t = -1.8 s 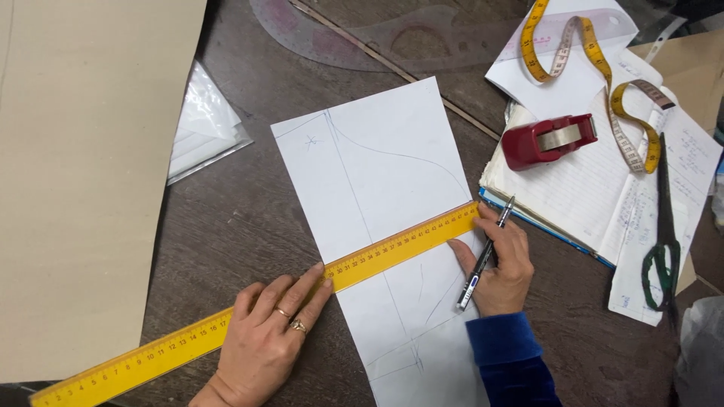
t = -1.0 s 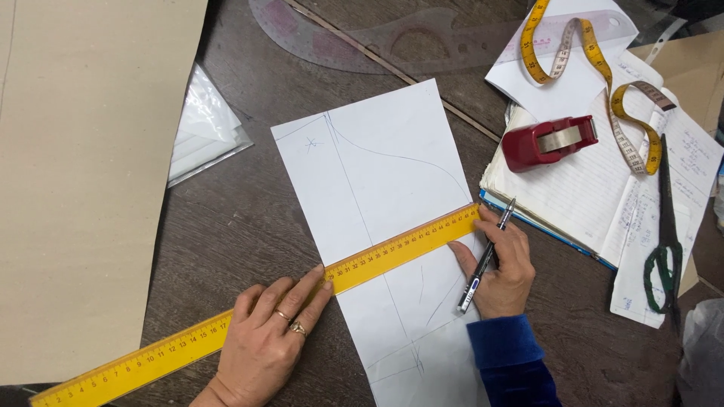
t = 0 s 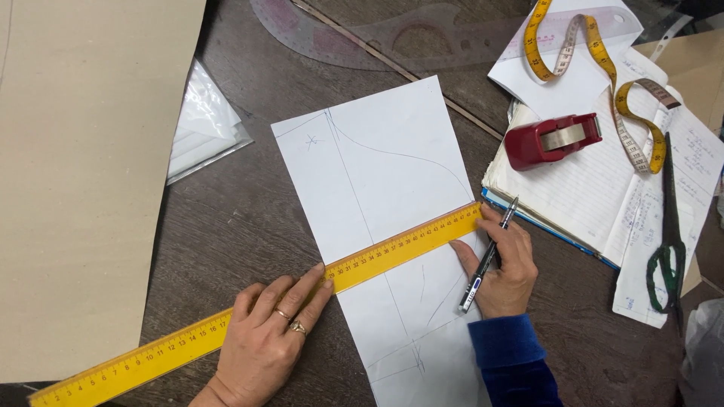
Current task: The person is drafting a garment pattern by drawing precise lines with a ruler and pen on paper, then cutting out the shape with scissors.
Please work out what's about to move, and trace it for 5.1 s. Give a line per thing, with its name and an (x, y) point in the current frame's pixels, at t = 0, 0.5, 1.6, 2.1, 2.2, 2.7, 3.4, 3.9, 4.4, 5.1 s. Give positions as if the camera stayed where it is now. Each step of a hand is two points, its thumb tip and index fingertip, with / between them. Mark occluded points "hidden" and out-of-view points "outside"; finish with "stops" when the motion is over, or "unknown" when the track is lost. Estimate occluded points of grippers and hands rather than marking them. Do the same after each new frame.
black pen: (488, 257) (489, 255) (490, 253) (490, 253) (490, 253) (491, 250) (484, 252) (518, 247) (396, 235) (392, 233)
left hand: (309, 303)/(328, 279) (311, 303)/(330, 277) (312, 301)/(330, 277) (312, 299)/(330, 274) (312, 299)/(329, 275) (320, 297)/(334, 272) (390, 308)/(381, 278) (388, 302)/(390, 272) (389, 299)/(373, 272) (387, 301)/(371, 278)
right hand: (452, 243)/(477, 224) (453, 241)/(478, 221) (454, 239)/(479, 220) (455, 239)/(479, 220) (456, 239)/(479, 219) (456, 237)/(480, 218) (452, 236)/(475, 218) (473, 222)/(452, 212) (360, 252)/(352, 249) (358, 251)/(349, 246)

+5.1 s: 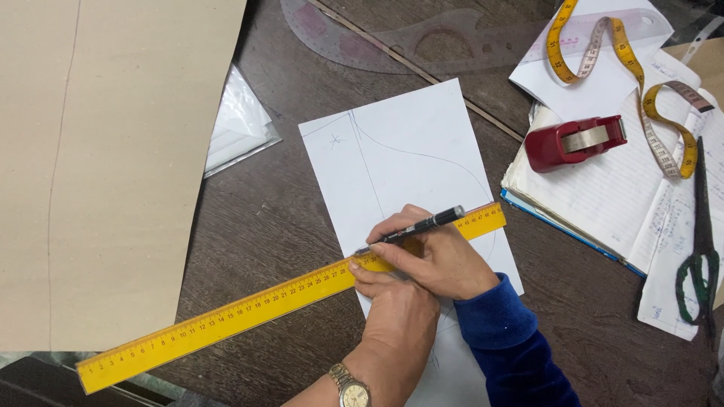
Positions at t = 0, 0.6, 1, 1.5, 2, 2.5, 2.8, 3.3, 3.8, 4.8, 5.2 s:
long yellow ruler: (296, 294) (293, 295) (292, 295) (303, 292) (301, 296) (306, 296) (234, 226) (144, 109) (157, 123) stops
black pen: (412, 231) (493, 201) (549, 179) (554, 179) (566, 290) (551, 366) (534, 364) (534, 357) (531, 356) (581, 318) (517, 299)
white pattern paper with drawn curve: (446, 308) (446, 308) (446, 308) (446, 308) (446, 308) (446, 308) (446, 308) (446, 308) (440, 312) (451, 281) (438, 261)
left hand: (405, 299)/(390, 276) (408, 306)/(409, 274) (401, 302)/(409, 272) (398, 300)/(400, 276) (385, 296)/(391, 278) (278, 314)/(265, 288) (201, 249)/(175, 242) (132, 120)/(105, 102) (345, 130)/(331, 98) (268, 142)/(250, 127) (358, 263)/(373, 229)
right hand: (379, 247)/(370, 242) (453, 213)/(449, 218) (508, 189)/(504, 197) (518, 184)/(513, 192) (544, 265)/(529, 252) (520, 347)/(554, 343) (508, 353)/(540, 348) (511, 349)/(534, 350) (510, 347)/(531, 344) (548, 304)/(535, 286) (482, 294)/(484, 283)

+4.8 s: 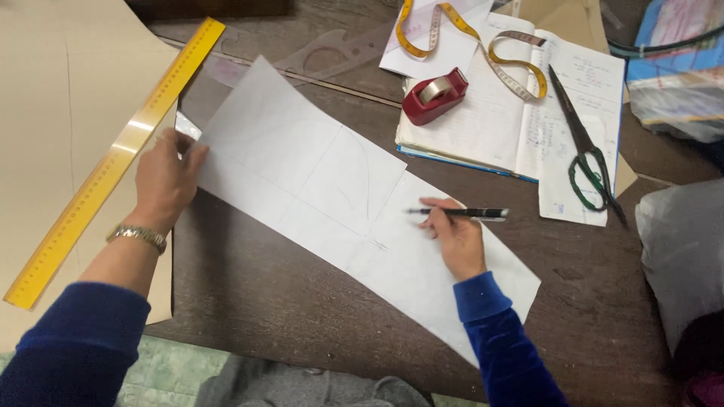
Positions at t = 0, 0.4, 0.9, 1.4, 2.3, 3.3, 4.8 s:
black pen: (458, 213) (420, 217) (424, 221) (424, 222) (426, 223) (426, 223) (481, 218)
white pattern paper with drawn curve: (371, 220) (358, 209) stops
left hand: (199, 149)/(186, 143) (292, 222)/(295, 194) (296, 219)/(297, 196) (294, 218)/(297, 196) (294, 218)/(297, 197) (294, 218)/(298, 196) (256, 191)/(257, 173)
right hand: (432, 210)/(422, 201) (391, 220)/(391, 213) (394, 217)/(389, 215) (394, 218)/(390, 216) (395, 222)/(390, 221) (397, 223)/(393, 222) (452, 206)/(461, 196)

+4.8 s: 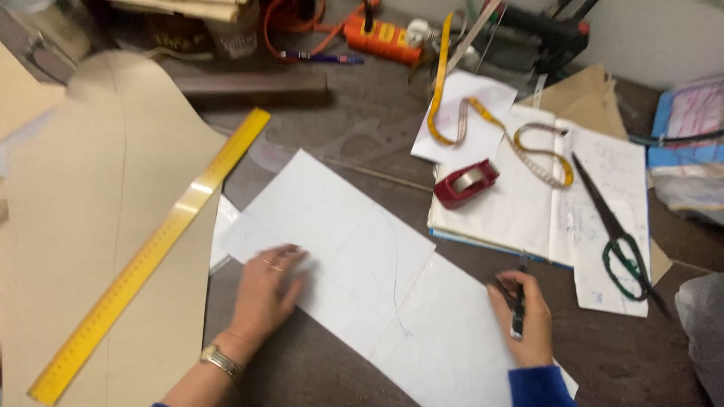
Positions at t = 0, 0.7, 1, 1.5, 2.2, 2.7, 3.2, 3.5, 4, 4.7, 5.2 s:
black pen: (519, 300) (532, 322) (577, 315) (536, 229) (539, 218) (499, 185) stops
white pattern paper with drawn curve: (394, 300) (413, 300) (449, 323) (444, 318) (442, 316) (443, 316) (445, 317) (441, 320) stops
green-handled scissors: (614, 230) (614, 230) (614, 230) (614, 230) (614, 230) (614, 230) (620, 228) (617, 226) (643, 278) (547, 325) (545, 324)
left hand: (302, 272)/(303, 254) (266, 219)/(260, 222) (280, 281)/(277, 285) (278, 274)/(282, 281) (276, 273)/(282, 281) (275, 273)/(278, 282) (282, 272)/(282, 281) (283, 273)/(282, 283) (279, 275)/(279, 285) (277, 265)/(278, 272) (277, 267)/(277, 272)
right hand: (493, 290)/(501, 280) (512, 313)/(518, 309) (558, 310)/(557, 303) (548, 232)/(536, 226) (535, 208)/(531, 218) (614, 203)/(611, 192) (631, 264)/(645, 247) (624, 272)/(644, 249) (618, 289)/(650, 274) (520, 337)/(523, 342) (520, 339)/(524, 344)

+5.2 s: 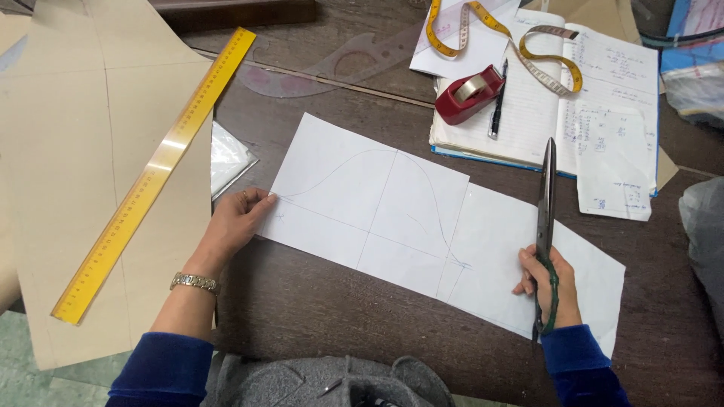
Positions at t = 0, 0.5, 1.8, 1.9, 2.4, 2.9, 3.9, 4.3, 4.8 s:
white pattern paper with drawn curve: (441, 237) (440, 238) (439, 238) (439, 240) (439, 239) (411, 226) (398, 207) (396, 219) (407, 220)
green-handled scissors: (544, 235) (543, 236) (544, 238) (544, 238) (548, 238) (524, 262) (493, 296) (546, 343) (518, 350)
left hand: (274, 197)/(274, 203) (274, 197)/(275, 203) (273, 194)/(276, 203) (275, 196)/(276, 203) (276, 205)/(277, 214) (234, 237)/(238, 243) (252, 255)/(261, 254) (256, 280)/(259, 269) (266, 290)/(257, 311)
right hand: (519, 253)/(523, 258) (519, 253)/(524, 260) (517, 255)/(523, 264) (517, 255)/(522, 262) (517, 256)/(522, 261) (499, 284)/(506, 288) (480, 311)/(488, 325) (555, 347)/(527, 371) (526, 355)/(500, 376)

